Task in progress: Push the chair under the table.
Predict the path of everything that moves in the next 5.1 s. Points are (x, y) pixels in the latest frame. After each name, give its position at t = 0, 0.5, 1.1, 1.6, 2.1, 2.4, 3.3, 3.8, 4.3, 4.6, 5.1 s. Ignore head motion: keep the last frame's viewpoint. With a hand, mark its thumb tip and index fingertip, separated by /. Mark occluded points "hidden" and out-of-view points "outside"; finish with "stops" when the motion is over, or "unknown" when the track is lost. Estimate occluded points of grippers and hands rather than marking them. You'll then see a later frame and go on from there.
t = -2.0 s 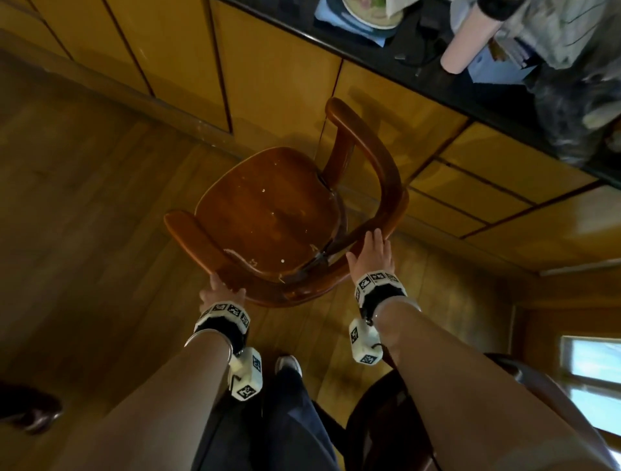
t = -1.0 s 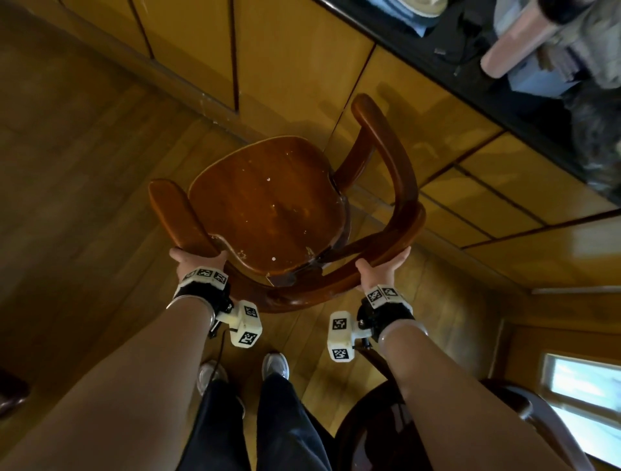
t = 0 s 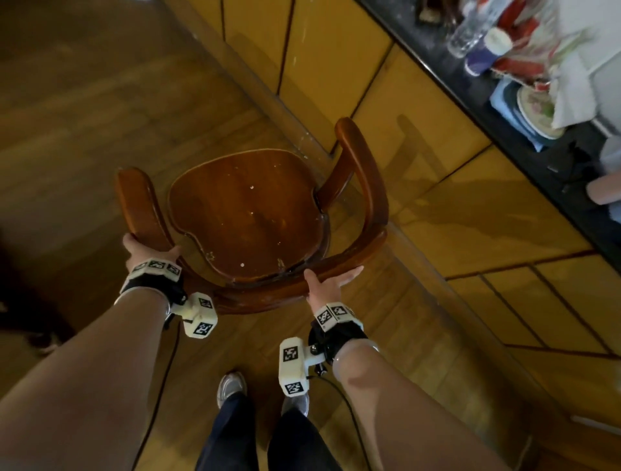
wooden armchair with chipped seat: (252, 219) (254, 219) (253, 221) (250, 220) (222, 202) (191, 187) (131, 189) (99, 197) (62, 206) (42, 211) (24, 212)
left hand: (181, 247)/(131, 237) (218, 292)/(177, 289) (287, 280)/(256, 319) (314, 263)/(266, 310) (270, 231)/(253, 275) (236, 200)/(243, 216) (194, 148)/(210, 156) (163, 130)/(181, 132) (106, 114)/(129, 117) (75, 104)/(95, 100) (41, 109)/(62, 108)
right hand: (310, 270)/(365, 270) (353, 258)/(372, 261) (364, 230)/(379, 229) (363, 210)/(378, 193) (326, 171)/(339, 160) (282, 139)/(295, 129) (186, 65)/(187, 64) (125, 35)/(121, 36) (58, 29)/(59, 33) (11, 22)/(19, 33) outside

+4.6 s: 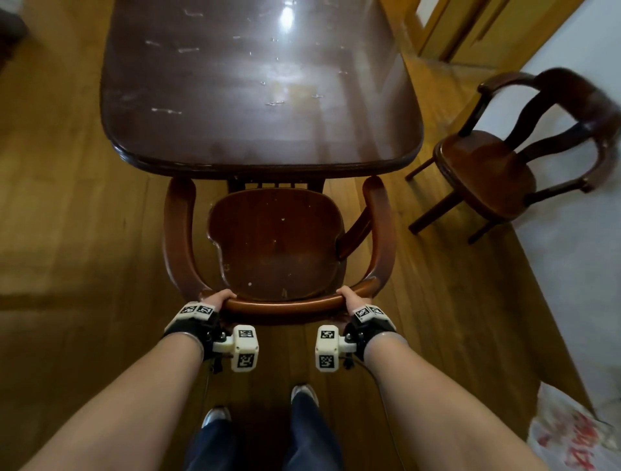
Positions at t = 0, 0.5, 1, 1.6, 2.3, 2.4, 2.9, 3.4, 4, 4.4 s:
wooden armchair with chipped seat: (278, 247) (283, 239) (282, 238) (280, 234) (282, 232) (282, 230) (287, 215) stops
left hand: (237, 296)/(232, 313) (246, 272)/(241, 285) (248, 279)/(231, 296) (252, 272)/(247, 287) (255, 282)/(227, 281) (257, 287)/(232, 277) (144, 308)/(141, 290) outside outside outside
right hand: (326, 290)/(348, 293) (340, 274)/(354, 279) (341, 279)/(355, 283) (343, 265)/(356, 269) (360, 267)/(371, 280) (360, 274)/(371, 288) (198, 282)/(209, 266) outside outside outside

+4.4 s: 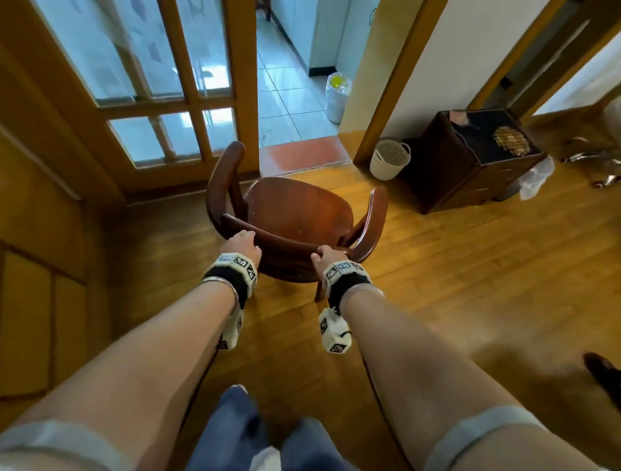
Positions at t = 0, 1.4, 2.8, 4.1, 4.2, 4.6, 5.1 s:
wooden armchair with speckled seat: (294, 221) (288, 201) (439, 266) (472, 264) (479, 264) (520, 271) (563, 276)
left hand: (252, 243)/(250, 232) (242, 222)/(214, 217) (403, 255)/(373, 236) (439, 233)/(426, 219) (444, 232)/(430, 217) (487, 239)/(471, 226) (535, 245)/(519, 242)
right hand: (314, 251)/(320, 250) (316, 243)/(346, 260) (457, 321)/(473, 358) (449, 289)/(439, 325) (457, 289)/(446, 326) (500, 293)/(487, 327) (543, 288)/(527, 319)

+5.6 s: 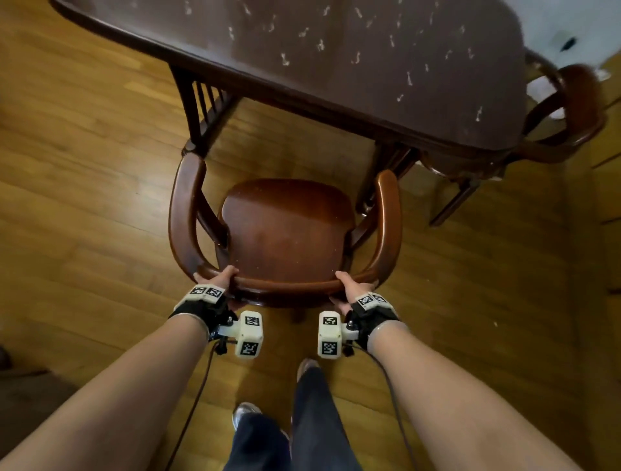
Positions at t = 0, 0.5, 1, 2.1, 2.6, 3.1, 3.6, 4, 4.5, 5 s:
wooden armchair with speckled seat: (285, 235) (267, 178) (252, 125) (252, 117) (248, 109) (253, 115) (248, 110) (243, 103) (234, 91) (215, 81)
left hand: (238, 272)/(203, 278) (221, 213)/(192, 228) (205, 144)/(184, 153) (221, 130)/(201, 142) (221, 117)/(193, 123) (221, 120)/(202, 131) (221, 121)/(190, 123) (218, 113)/(188, 118) (196, 99)/(194, 103) (92, 83)/(96, 80)
right hand: (333, 272)/(368, 280) (305, 214)/(341, 227) (281, 164)/(318, 188) (287, 137)/(314, 156) (296, 141)/(320, 156) (293, 139)/(319, 160) (284, 131)/(316, 156) (288, 130)/(314, 156) (281, 120)/(299, 137) (150, 108)/(170, 111)

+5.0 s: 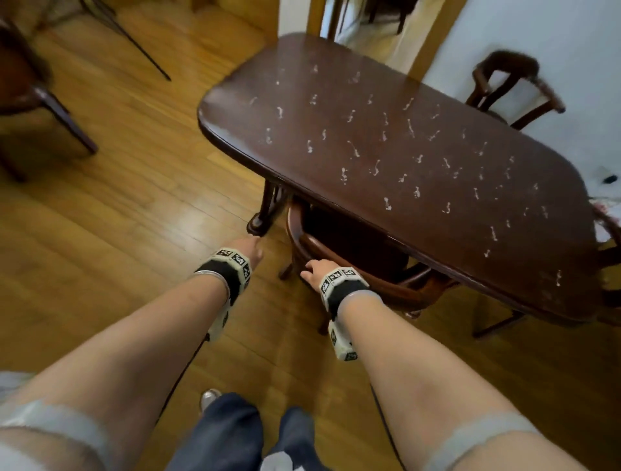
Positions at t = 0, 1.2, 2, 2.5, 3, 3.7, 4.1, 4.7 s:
glossy wooden armchair: (19, 83) (19, 83) (19, 83) (19, 83) (19, 83) (19, 83) (11, 91) (32, 110)
left hand: (259, 246)/(256, 235) outside outside outside outside outside outside outside
right hand: (301, 272)/(307, 266) outside outside outside outside outside outside outside

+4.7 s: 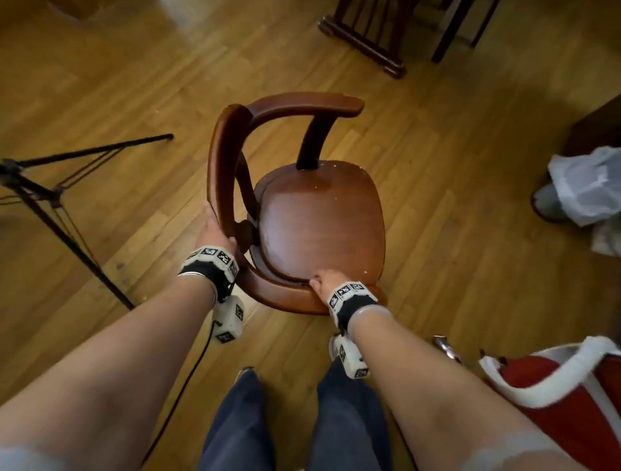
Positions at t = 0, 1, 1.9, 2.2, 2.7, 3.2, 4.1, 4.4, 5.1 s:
glossy wooden armchair: (309, 218) (318, 221) (319, 200) (322, 170) (327, 119) (333, 76) (349, 28) (350, 23) (345, 26)
left hand: (232, 240)/(203, 203) (265, 257)/(234, 252) (279, 218)/(230, 220) (283, 164)/(243, 167) (299, 73)/(266, 85) outside/(265, 5) outside outside outside
right hand: (313, 279)/(316, 279) (350, 300)/(369, 298) (358, 237)/(385, 256) (364, 179)/(384, 202) (371, 93)/(387, 117) (363, 24)/(375, 52) outside outside outside

